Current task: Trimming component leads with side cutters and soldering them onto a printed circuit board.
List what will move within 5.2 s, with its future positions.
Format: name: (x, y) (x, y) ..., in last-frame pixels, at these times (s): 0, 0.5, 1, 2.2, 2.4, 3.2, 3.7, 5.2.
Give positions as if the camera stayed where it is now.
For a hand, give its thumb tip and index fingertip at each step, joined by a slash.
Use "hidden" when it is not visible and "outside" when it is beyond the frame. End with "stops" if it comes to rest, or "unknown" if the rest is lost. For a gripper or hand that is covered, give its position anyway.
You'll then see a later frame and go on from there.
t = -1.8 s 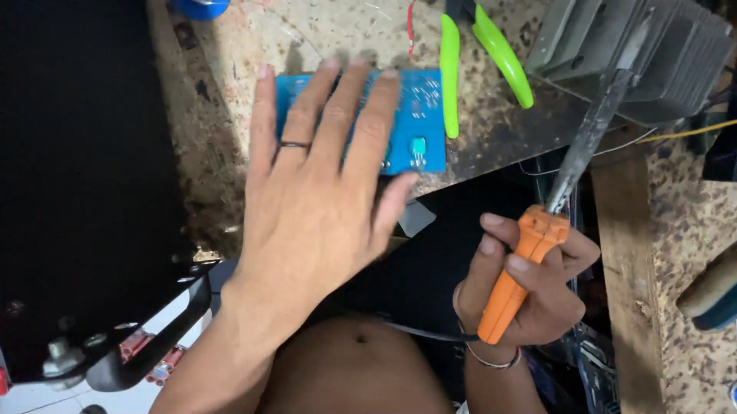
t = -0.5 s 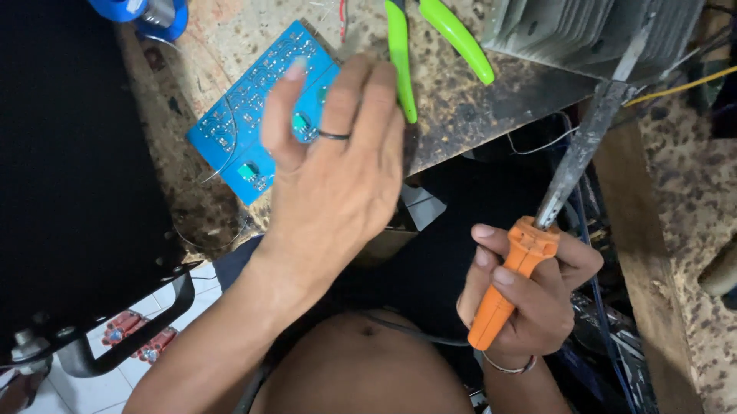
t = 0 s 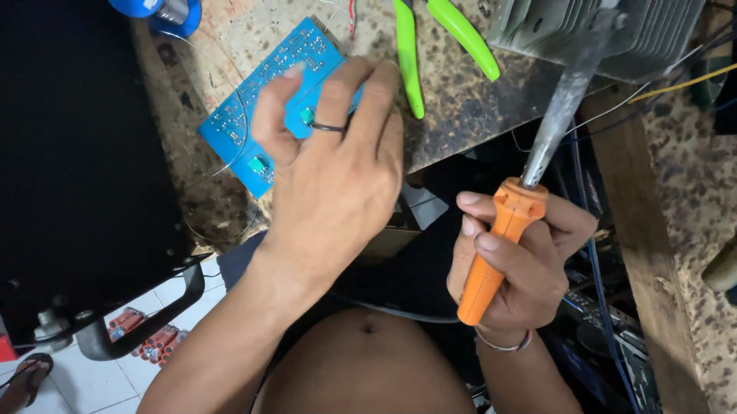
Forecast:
orange-handled soldering iron: (525, 189) (538, 178) (440, 146) (528, 235) (492, 257) (469, 266) (461, 265) (453, 267)
blue circuit board: (282, 106) (278, 101) (278, 101) (278, 101) (280, 109) (310, 119) (317, 118) (321, 118)
left hand: (376, 103)/(382, 109) (364, 117)/(378, 112) (348, 185)/(364, 191) (254, 173)/(266, 180) (251, 159)/(262, 157) (300, 150)/(310, 151) (309, 145)/(318, 139) (320, 139)/(326, 143)
right hand: (486, 221)/(486, 234) (489, 210)/(492, 226) (395, 189)/(413, 217) (544, 290)/(528, 269) (528, 286)/(536, 298) (498, 314)/(517, 289) (498, 313)/(516, 291) (488, 316)/(507, 295)

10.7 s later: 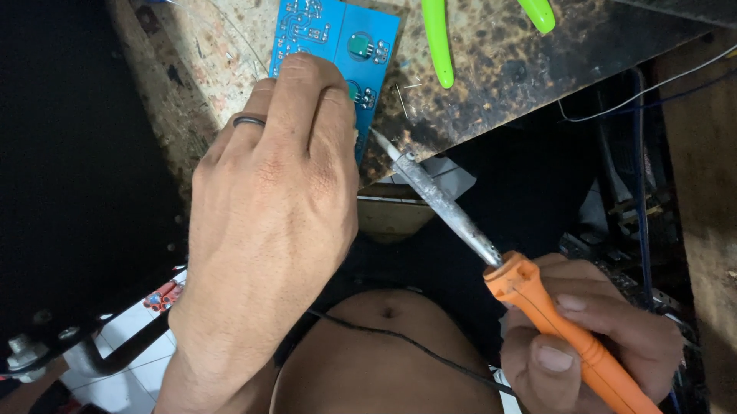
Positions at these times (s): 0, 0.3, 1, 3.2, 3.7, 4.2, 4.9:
orange-handled soldering iron: (504, 268) (491, 266) (501, 264) (427, 174) (400, 92) (407, 69) (417, 62)
blue circuit board: (327, 85) (328, 86) (328, 87) (236, 170) (236, 170) (235, 157) (267, 130)
right hand: (549, 332)/(568, 302) (540, 331)/(558, 298) (551, 331)/(566, 292) (377, 254)/(409, 264) (353, 183)/(374, 170) (362, 164)/(382, 151) (368, 161)/(390, 144)

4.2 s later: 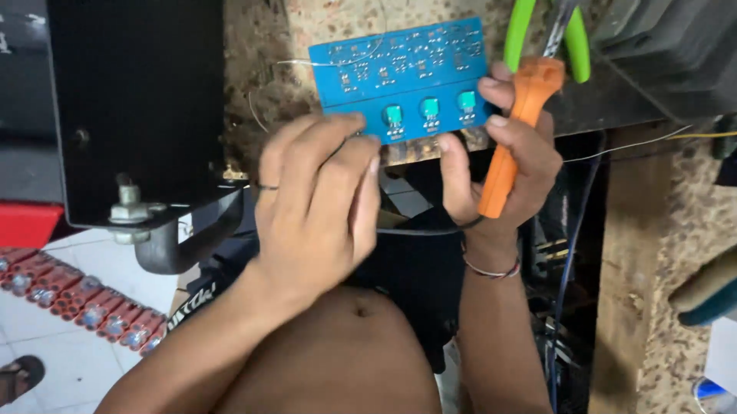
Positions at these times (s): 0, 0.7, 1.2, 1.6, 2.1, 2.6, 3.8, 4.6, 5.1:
orange-handled soldering iron: (545, 64) (541, 63) (540, 63) (541, 63) (540, 64) (541, 64) (539, 64) (531, 44) (469, 36)
left hand: (375, 169)/(379, 151) (379, 142)/(393, 111) (378, 139)/(389, 100) (369, 139)/(401, 109) (377, 139)/(404, 111) (367, 139)/(405, 111) (370, 133)/(410, 112) (383, 133)/(387, 97) (376, 134)/(387, 99)
right hand: (449, 138)/(496, 125) (449, 137)/(492, 124) (451, 136)/(490, 124) (451, 134)/(491, 124) (453, 137)/(489, 124) (454, 137)/(490, 125) (453, 136)/(489, 126) (437, 115)/(478, 118) (410, 107)/(440, 116)

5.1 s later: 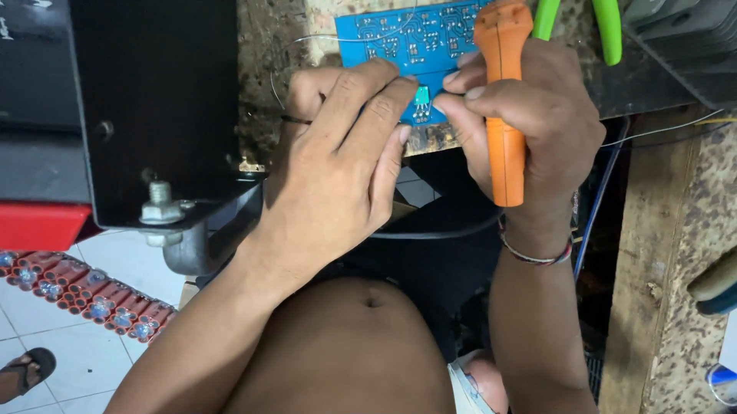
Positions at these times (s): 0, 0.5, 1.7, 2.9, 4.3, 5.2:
orange-handled soldering iron: (503, 16) (500, 14) (648, 24) (476, 160) (524, 254) (523, 254)
thin solder wire: (306, 38) (306, 38) (306, 38) (367, 76) stops
left hand: (405, 124)/(413, 86) (404, 123)/(415, 84) (390, 166)/(411, 118) (382, 230)/(403, 206) (400, 142)/(392, 145) (401, 140)/(393, 142)
right hand: (435, 95)/(468, 104) (428, 98)/(460, 101) (537, 134)/(559, 116) (417, 214)/(442, 232) (570, 305)/(562, 278) (569, 305)/(559, 277)

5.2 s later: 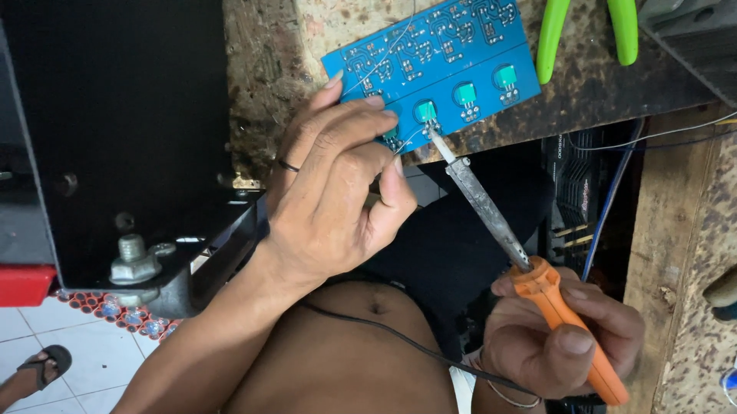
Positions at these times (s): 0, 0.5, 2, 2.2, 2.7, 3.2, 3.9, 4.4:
left hand: (397, 160)/(389, 159) (396, 160)/(391, 160) (398, 149)/(393, 154) (399, 148)/(395, 152) (399, 147)/(395, 152) (405, 148)/(406, 156) stops

